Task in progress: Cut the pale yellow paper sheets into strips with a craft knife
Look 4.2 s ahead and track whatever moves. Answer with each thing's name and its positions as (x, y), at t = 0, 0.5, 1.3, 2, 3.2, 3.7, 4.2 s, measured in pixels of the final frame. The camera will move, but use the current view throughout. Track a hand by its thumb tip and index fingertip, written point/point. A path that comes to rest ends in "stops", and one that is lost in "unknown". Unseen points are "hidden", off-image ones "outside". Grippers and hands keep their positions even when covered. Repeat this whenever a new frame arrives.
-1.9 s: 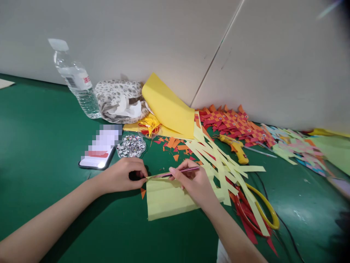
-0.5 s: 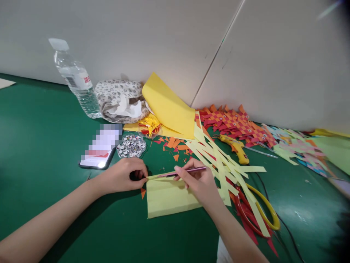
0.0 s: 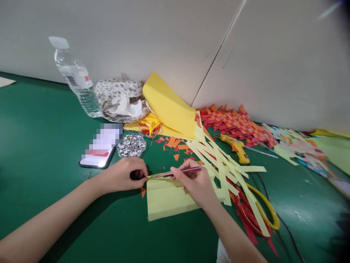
pink craft knife: (179, 172) (185, 172) (184, 171) (193, 168) (196, 168) (191, 170) (188, 171)
right hand: (176, 170)/(184, 178) (180, 169)/(188, 178) (181, 169)/(189, 177) (191, 165)/(199, 172) (194, 165)/(202, 173) (187, 168)/(195, 175) (184, 168)/(193, 176)

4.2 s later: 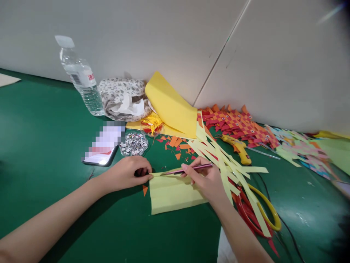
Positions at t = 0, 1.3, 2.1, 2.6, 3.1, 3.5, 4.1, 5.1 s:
pink craft knife: (190, 169) (190, 170) (181, 172) (188, 170) (180, 172) stops
right hand: (186, 167)/(194, 175) (185, 167)/(193, 177) (176, 170)/(185, 178) (182, 168)/(191, 176) (176, 170)/(185, 178) stops

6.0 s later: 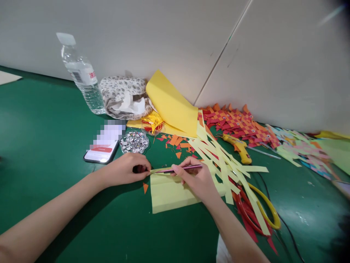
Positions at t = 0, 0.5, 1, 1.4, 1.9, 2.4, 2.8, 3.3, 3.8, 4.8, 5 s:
pink craft knife: (180, 169) (183, 168) (181, 170) (180, 171) (181, 173) (183, 172) (183, 175) (182, 174) (180, 176) (199, 169) (197, 167)
left hand: (152, 174)/(153, 177) (152, 174)/(153, 177) (152, 174)/(154, 177) (152, 175)/(154, 177) (152, 174)/(153, 177) (152, 174)/(153, 177) (152, 174)/(152, 176) (152, 174)/(153, 176) (152, 175)/(153, 177) (148, 176)/(152, 174) (154, 172)/(156, 170)
right hand: (176, 169)/(184, 174) (178, 168)/(186, 174) (176, 170)/(184, 175) (176, 171)/(184, 176) (177, 173)/(184, 178) (179, 172)/(187, 177) (179, 173)/(187, 180) (178, 174)/(186, 180) (177, 176)/(184, 182) (193, 166)/(199, 173) (193, 165)/(199, 172)

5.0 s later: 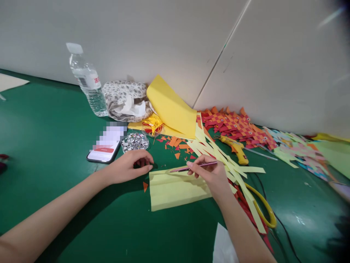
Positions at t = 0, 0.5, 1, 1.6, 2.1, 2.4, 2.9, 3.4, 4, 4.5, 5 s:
pink craft knife: (195, 167) (193, 167) (193, 166) (200, 165) (208, 162) (189, 162) (178, 171) (179, 169) (187, 167) (192, 163) (185, 164)
creased pale yellow paper sheet: (182, 187) (183, 188) (182, 188) (183, 188) (183, 187) (183, 188) (183, 191) (183, 192) (180, 191) (176, 186) (170, 190)
left hand: (154, 171)/(156, 169) (164, 177)/(163, 177) (164, 176)/(163, 176) (164, 176)/(162, 177) (165, 176)/(162, 176) (166, 174)/(166, 175) (172, 181)/(168, 169) (171, 182)/(167, 168) (169, 180)/(165, 166) (157, 170)/(160, 163) (163, 184)/(165, 175)
right hand: (191, 164)/(197, 171) (189, 165)/(194, 171) (190, 165)/(195, 170) (197, 162)/(203, 168) (206, 158)/(210, 165) (189, 167)/(183, 165) (177, 176)/(176, 181) (180, 175)/(179, 179) (182, 174)/(185, 175) (190, 171)/(190, 171) (184, 172)/(183, 172)

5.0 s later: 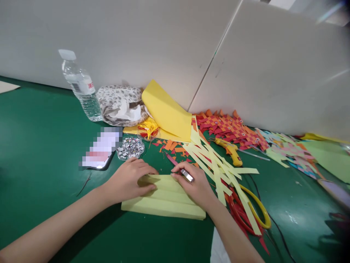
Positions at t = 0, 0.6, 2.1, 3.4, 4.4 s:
pink craft knife: (180, 168) (169, 171) (194, 163) (182, 170) (188, 169)
left hand: (159, 189)/(160, 180) (157, 187)/(159, 180) (156, 184)/(151, 182) (156, 186)/(152, 182) (157, 188)/(154, 178)
right hand: (179, 176)/(178, 176) (175, 189)/(165, 183) (203, 162)/(192, 164) (183, 163)/(186, 176) (188, 161)/(191, 172)

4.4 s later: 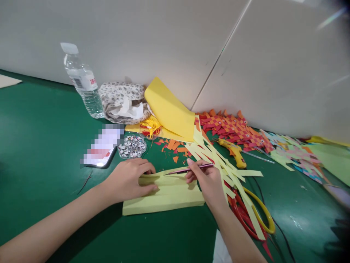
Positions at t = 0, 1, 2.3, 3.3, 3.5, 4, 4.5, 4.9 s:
right hand: (192, 162)/(195, 173) (186, 170)/(186, 174) (186, 169)/(186, 174) (186, 170)/(187, 174) (190, 169)/(190, 175) (185, 171)/(185, 176) stops

